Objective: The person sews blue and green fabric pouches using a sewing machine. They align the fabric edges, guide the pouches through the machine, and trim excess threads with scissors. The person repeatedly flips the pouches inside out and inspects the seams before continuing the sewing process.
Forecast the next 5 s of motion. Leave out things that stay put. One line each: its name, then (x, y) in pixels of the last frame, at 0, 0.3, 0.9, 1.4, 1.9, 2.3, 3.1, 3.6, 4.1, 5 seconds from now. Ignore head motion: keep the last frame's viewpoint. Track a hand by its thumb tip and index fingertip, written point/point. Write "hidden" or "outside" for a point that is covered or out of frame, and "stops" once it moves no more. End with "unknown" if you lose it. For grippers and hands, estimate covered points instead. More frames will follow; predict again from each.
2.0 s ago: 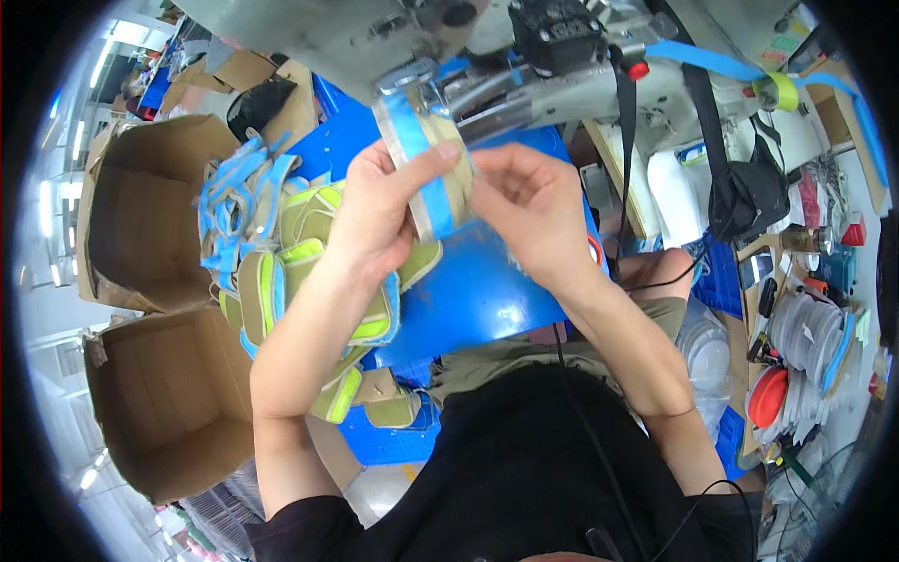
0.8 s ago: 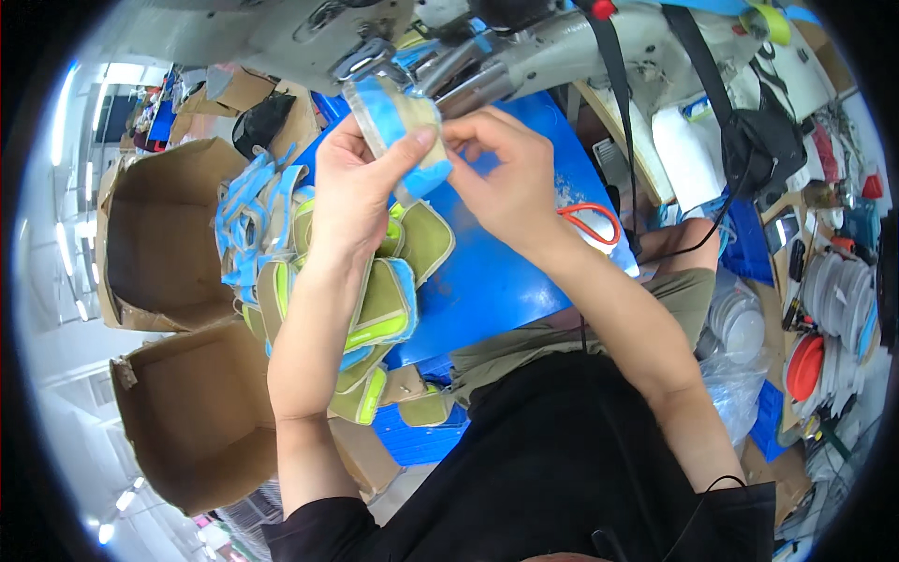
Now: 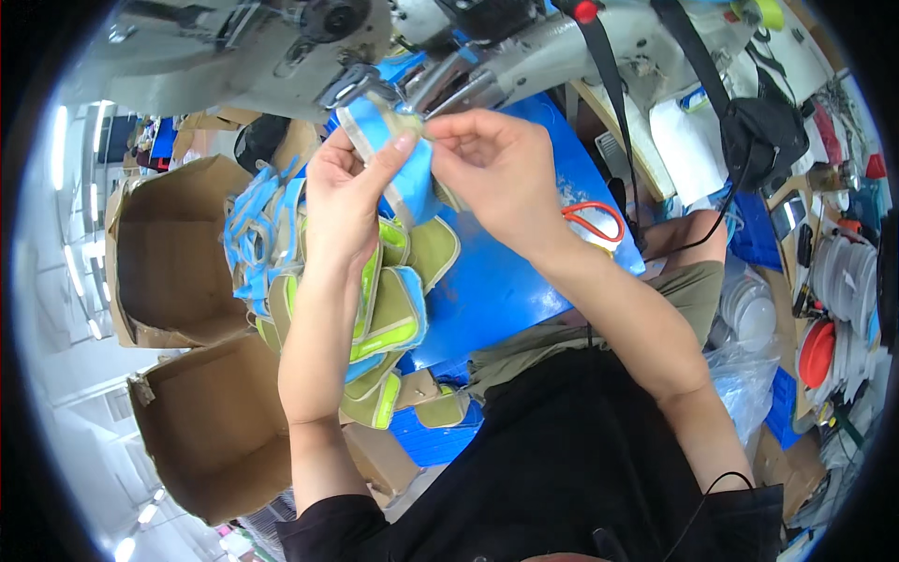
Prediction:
blue and green fabric pouch: (398, 157) (396, 158) (415, 159) (413, 170) (411, 175) (419, 166) (402, 177) (402, 169) stops
left hand: (408, 138)/(398, 118) (390, 133)/(392, 117) (434, 144)/(415, 118) (401, 151)/(394, 134) (397, 149)/(406, 141) (434, 144)/(430, 137) (362, 141)/(387, 136) (416, 168)/(425, 160) (417, 141)/(424, 138) (410, 153)/(402, 134)
right hand: (431, 152)/(426, 133) (429, 152)/(431, 136) (448, 173)/(448, 158) (438, 171)/(435, 155) (453, 194)/(444, 171) (463, 196)/(455, 171) (442, 180)/(435, 149) (445, 181)/(442, 149) (440, 160)/(445, 134) (431, 162)/(432, 143)

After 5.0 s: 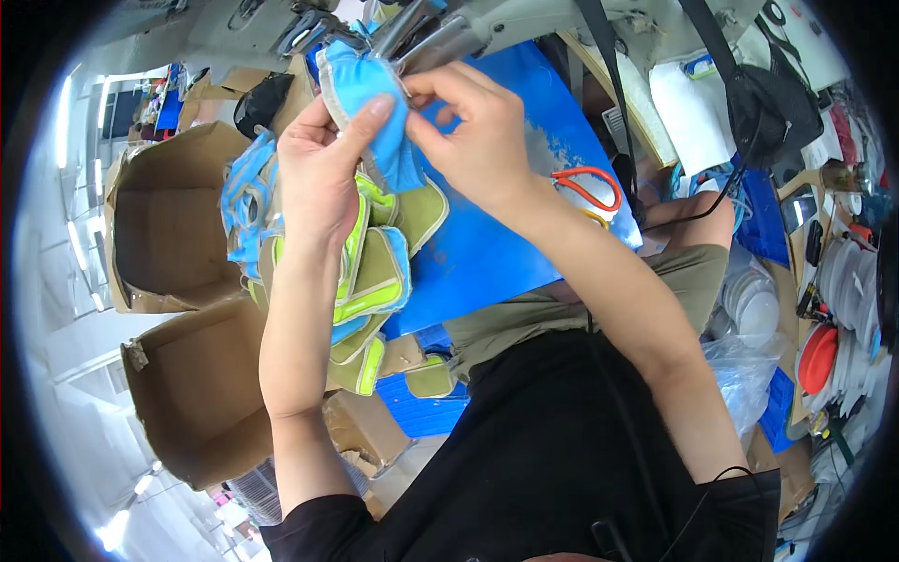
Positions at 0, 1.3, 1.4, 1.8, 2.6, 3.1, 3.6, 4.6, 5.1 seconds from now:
blue and green fabric pouch: (372, 115) (382, 119) (384, 118) (383, 120) (408, 137) (412, 144) (411, 131) (416, 153) (408, 136)
left hand: (382, 103)/(378, 86) (377, 101)/(364, 74) (376, 101)/(364, 74) (374, 101)/(366, 77) (398, 77)/(382, 56) (378, 81)/(370, 59) (377, 89)/(359, 64) (350, 73)/(358, 59) (346, 69)/(349, 56)
right hand: (407, 114)/(407, 94) (402, 142)/(408, 101) (402, 143)/(408, 102) (399, 142)/(409, 102) (417, 124)/(418, 104) (419, 128)/(416, 110) (481, 56)/(484, 45) (403, 101)/(396, 100) (403, 90)/(400, 90)

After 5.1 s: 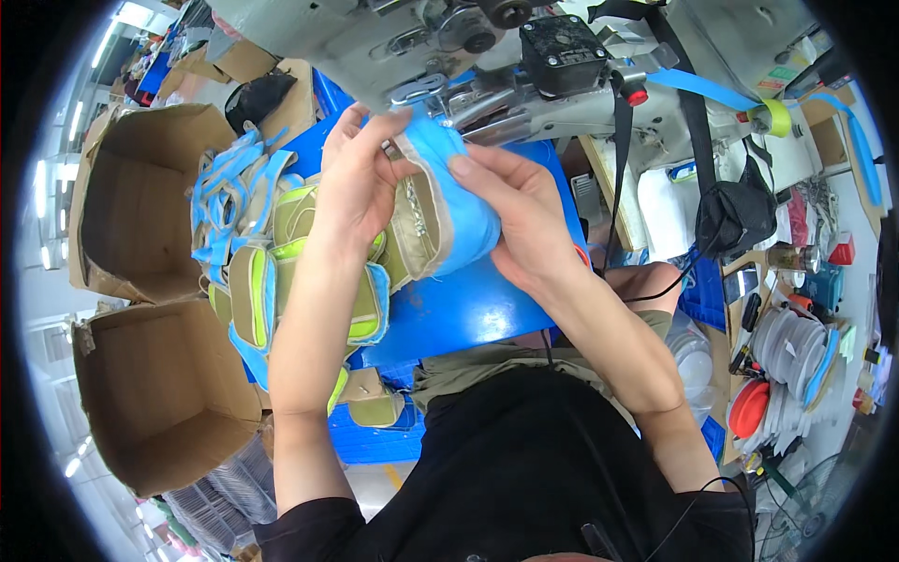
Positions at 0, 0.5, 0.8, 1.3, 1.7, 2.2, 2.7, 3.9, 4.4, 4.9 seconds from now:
blue and green fabric pouch: (442, 197) (432, 158) (420, 132) (418, 128) (419, 271) (422, 287) (426, 291) (505, 422) (509, 418) (513, 418)
red and yellow handled scissors: (582, 259) (582, 259) (582, 259) (582, 259) (582, 259) (540, 282) (513, 301) (540, 247) stops
left hand: (399, 115)/(397, 97) (419, 127)/(408, 104) (418, 124)/(430, 117) (426, 140)/(435, 138) (374, 254)/(395, 237) (356, 269)/(382, 253) (431, 293)/(431, 274) (449, 406)/(479, 395) (477, 416)/(489, 399) (481, 393)/(478, 399)
right hand: (459, 160)/(446, 152) (507, 162)/(504, 137) unknown

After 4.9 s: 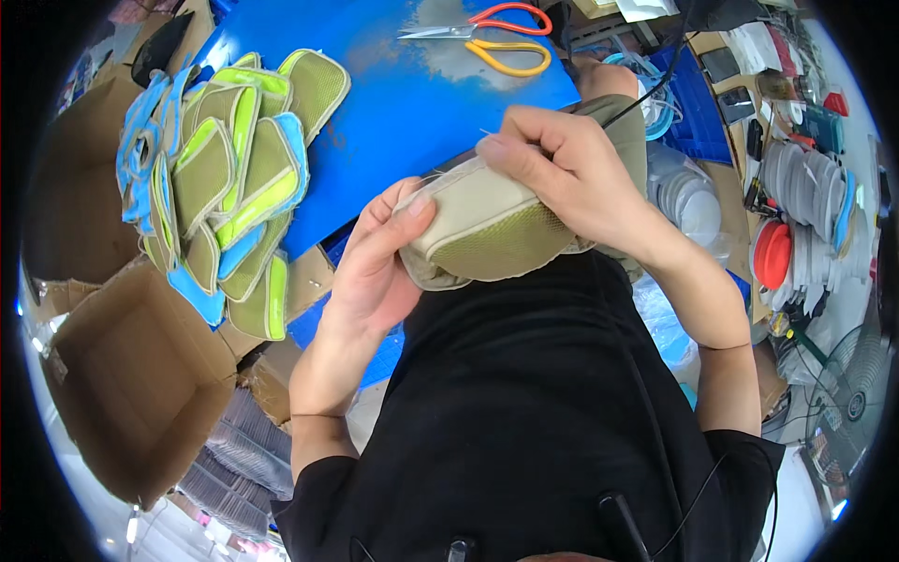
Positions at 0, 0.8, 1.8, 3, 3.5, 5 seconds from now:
blue and green fabric pouch: (489, 228) (500, 137) (551, 148) (490, 143) (480, 128) (505, 202)
left hand: (425, 193)/(425, 207) (452, 79)/(419, 108) (481, 139)/(537, 138) (404, 84)/(455, 81) (366, 68)/(414, 55) (466, 180)/(507, 181)
right hand: (485, 151)/(514, 167) (486, 80)/(518, 111) (596, 61)/(627, 96) (570, 37)/(541, 53) (570, 22)/(518, 30) (514, 115)/(544, 140)

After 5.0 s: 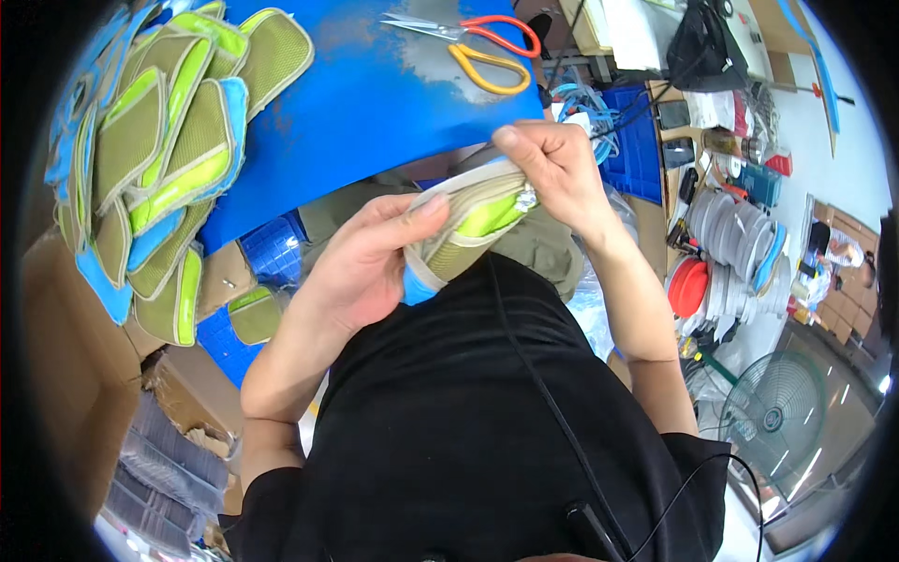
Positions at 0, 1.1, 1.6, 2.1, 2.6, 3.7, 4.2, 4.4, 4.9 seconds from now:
blue and green fabric pouch: (468, 225) (451, 118) (283, 355) (181, 122) outside (190, 1) outside hidden hidden
left hand: (437, 197)/(475, 203) (272, 150)/(258, 143) (118, 217)/(154, 150) unknown
right hand: (495, 134)/(513, 164) (591, 99)/(594, 93) (574, 153)/(586, 117) (339, 127)/(362, 82) outside unknown

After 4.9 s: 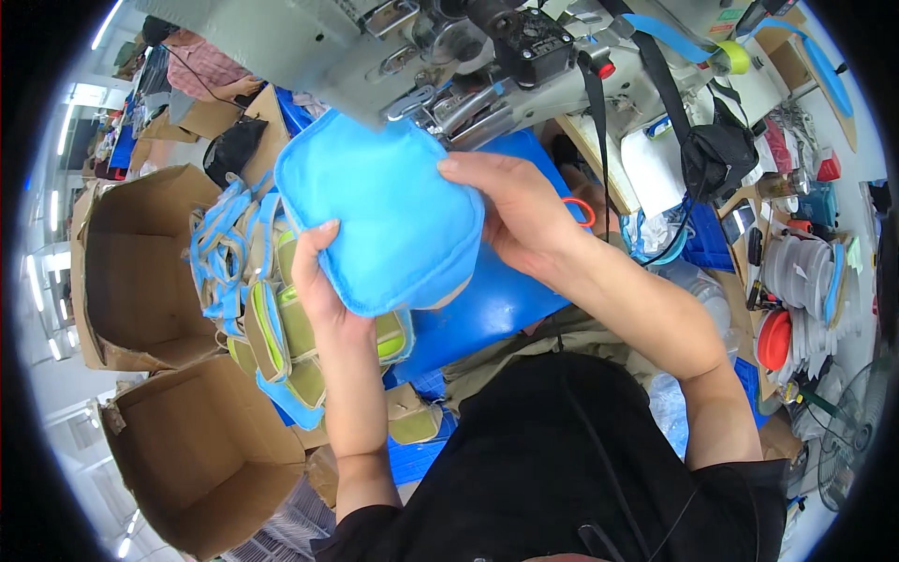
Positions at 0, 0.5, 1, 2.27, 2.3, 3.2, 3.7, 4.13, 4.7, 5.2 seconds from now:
blue and green fabric pouch: (382, 211) (375, 213) (363, 200) (362, 181) (363, 178) (362, 180) (367, 180) (364, 181) (402, 170) (377, 176)
red and yellow handled scissors: (576, 214) (576, 214) (576, 214) (576, 214) (576, 214) (576, 214) (576, 214) (576, 214) (562, 230) (587, 245)
left hand: (333, 225)/(348, 189) (324, 213)/(338, 177) (313, 181)/(329, 147) (318, 227)/(318, 188) (313, 232)/(317, 191) (438, 234)/(420, 204) (440, 234)/(425, 206) (439, 234)/(427, 209) (407, 235)/(498, 176) (446, 190)/(434, 165)
right hand: (448, 165)/(431, 170) (448, 190)/(441, 189) (442, 157)/(426, 161) (445, 179)/(444, 170) (446, 185)/(447, 174) (461, 144)/(455, 167) (458, 149)/(455, 169) (448, 174)/(451, 177) (569, 246)/(553, 206) (585, 286)/(564, 205)

